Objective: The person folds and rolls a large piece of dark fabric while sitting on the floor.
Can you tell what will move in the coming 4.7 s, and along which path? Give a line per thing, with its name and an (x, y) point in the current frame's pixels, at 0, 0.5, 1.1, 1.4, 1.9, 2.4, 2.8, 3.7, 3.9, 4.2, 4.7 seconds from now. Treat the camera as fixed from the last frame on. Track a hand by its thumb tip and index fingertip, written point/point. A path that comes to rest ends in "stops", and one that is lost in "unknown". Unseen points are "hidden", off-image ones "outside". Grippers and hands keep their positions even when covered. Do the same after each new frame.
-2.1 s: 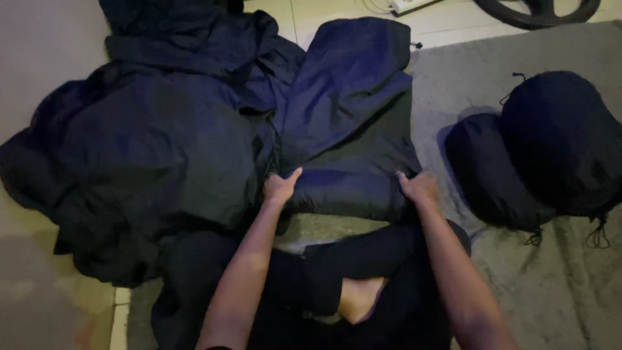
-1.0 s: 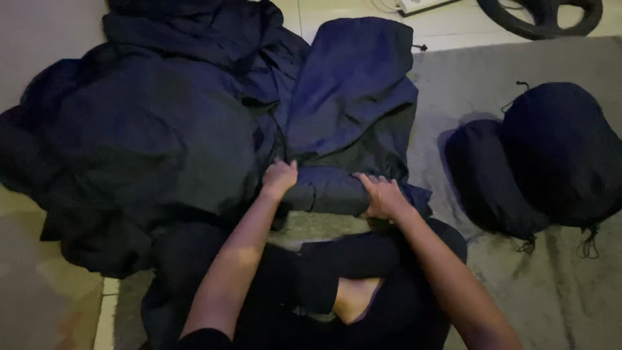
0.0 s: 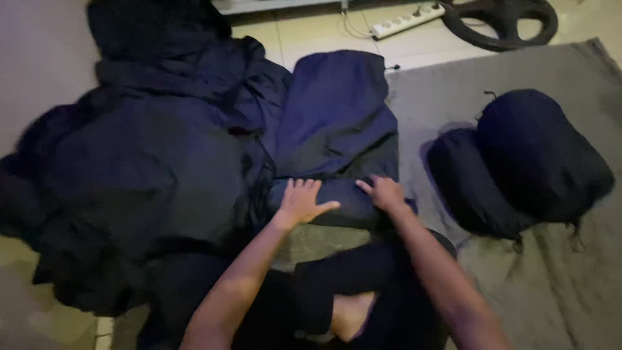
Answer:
left hand: (341, 209)/(320, 188) (310, 236)/(317, 183) (313, 234)/(311, 192) (319, 245)/(322, 189) (320, 231)/(315, 185) (309, 229)/(313, 194) (319, 242)/(324, 189) (317, 198)/(307, 187) (314, 188)/(302, 186) (320, 176)/(306, 184) (339, 197)/(326, 194)
right hand: (355, 186)/(368, 185) (346, 227)/(342, 183) (338, 233)/(342, 193) (337, 231)/(345, 190) (335, 225)/(350, 190) (334, 223)/(351, 187) (328, 230)/(341, 188) (364, 186)/(366, 185) (344, 203)/(350, 186) (345, 194)/(364, 189) (348, 196)/(360, 191)

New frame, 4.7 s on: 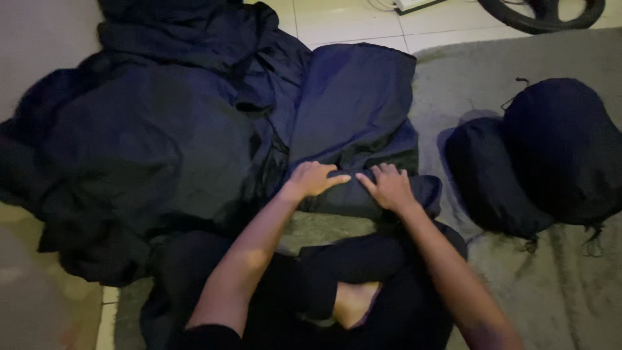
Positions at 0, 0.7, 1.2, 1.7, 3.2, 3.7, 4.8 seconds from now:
dark rolled fabric sheet: (355, 151) (354, 156) (353, 162) (353, 161) (351, 169) (348, 167) (350, 184)
left hand: (352, 184)/(338, 179) (341, 231)/(347, 179) (350, 213)/(346, 180) (338, 195)/(323, 171) (312, 185)/(303, 170) (307, 149)/(291, 167) (326, 204)/(322, 187)
right hand: (360, 182)/(373, 178) (371, 177)/(380, 191) (356, 225)/(359, 186) (374, 187)/(383, 173) (385, 204)/(392, 177) (394, 159)/(409, 172) (356, 191)/(361, 171)

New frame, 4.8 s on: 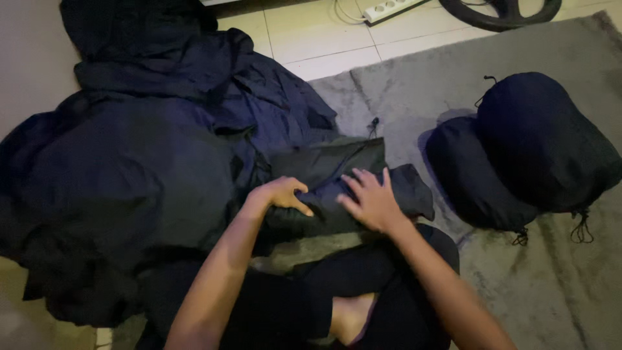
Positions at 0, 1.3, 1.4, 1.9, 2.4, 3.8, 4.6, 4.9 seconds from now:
dark rolled fabric sheet: (335, 197) (335, 168) (334, 169) (330, 163) (335, 215) (333, 226) (333, 210) (329, 211)
left hand: (313, 220)/(309, 203) (322, 196)/(314, 150) (318, 191)/(307, 183) (295, 197)/(308, 186) (297, 159)/(312, 154) (319, 239)/(313, 204) (145, 321)/(129, 337) outside
right hand: (341, 204)/(344, 183) (332, 171)/(333, 157) (331, 160)/(334, 154) (322, 140)/(334, 151) (333, 180)/(338, 175) (331, 240)/(335, 204) (334, 235)/(332, 195) (332, 231)/(328, 192)

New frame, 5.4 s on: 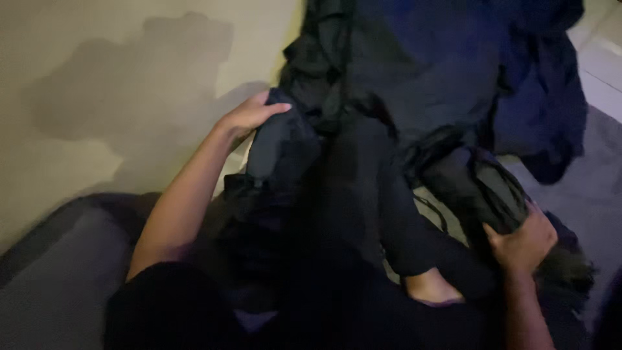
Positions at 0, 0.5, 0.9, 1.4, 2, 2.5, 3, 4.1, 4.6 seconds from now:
dark rolled fabric sheet: (496, 209) (494, 203) (544, 257) (558, 233) (605, 233) (587, 232) (587, 231) (589, 233) (593, 234)
small dark drawstring sack: (282, 151) (365, 147) (543, 177) (513, 171) (461, 174) (454, 192) outside (509, 202) (484, 198)
left hand: (290, 112)/(290, 109) (406, 106)/(402, 83) (577, 135)/(585, 114) (494, 191)/(462, 164) (459, 181)/(444, 179) (483, 180)/(481, 167) (607, 183)/(571, 177) (496, 215)/(493, 208) (499, 187)/(494, 184)
right hand: (487, 229)/(530, 205) (485, 226)/(525, 203) (496, 229)/(520, 215) (531, 227)/(578, 231) (599, 235)/outside (582, 233)/outside (580, 237)/outside (581, 236)/outside (582, 234)/outside

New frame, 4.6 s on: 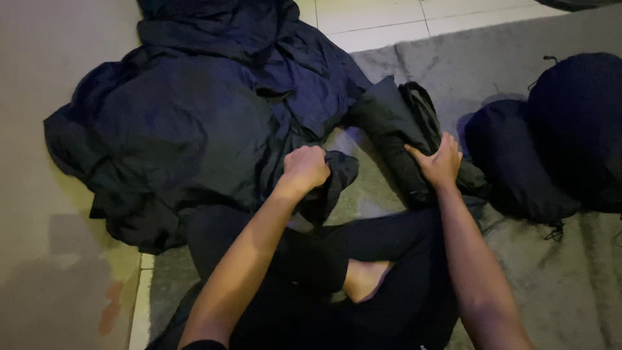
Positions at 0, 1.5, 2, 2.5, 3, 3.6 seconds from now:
dark rolled fabric sheet: (408, 144) (363, 237) (362, 217) (359, 229) (369, 220) (408, 192)
small dark drawstring sack: (330, 183) (345, 151) (337, 155) (304, 163) (308, 158) (295, 175)
left hand: (329, 169)/(328, 167) (353, 130)/(351, 135) (332, 150)/(334, 157) (342, 185)/(350, 180) (306, 178)/(311, 167) (285, 177)/(287, 168)
right hand: (401, 151)/(439, 136) (384, 256)/(372, 184) (381, 232)/(372, 199) (371, 244)/(354, 194) (381, 223)/(367, 180) (431, 196)/(431, 161)

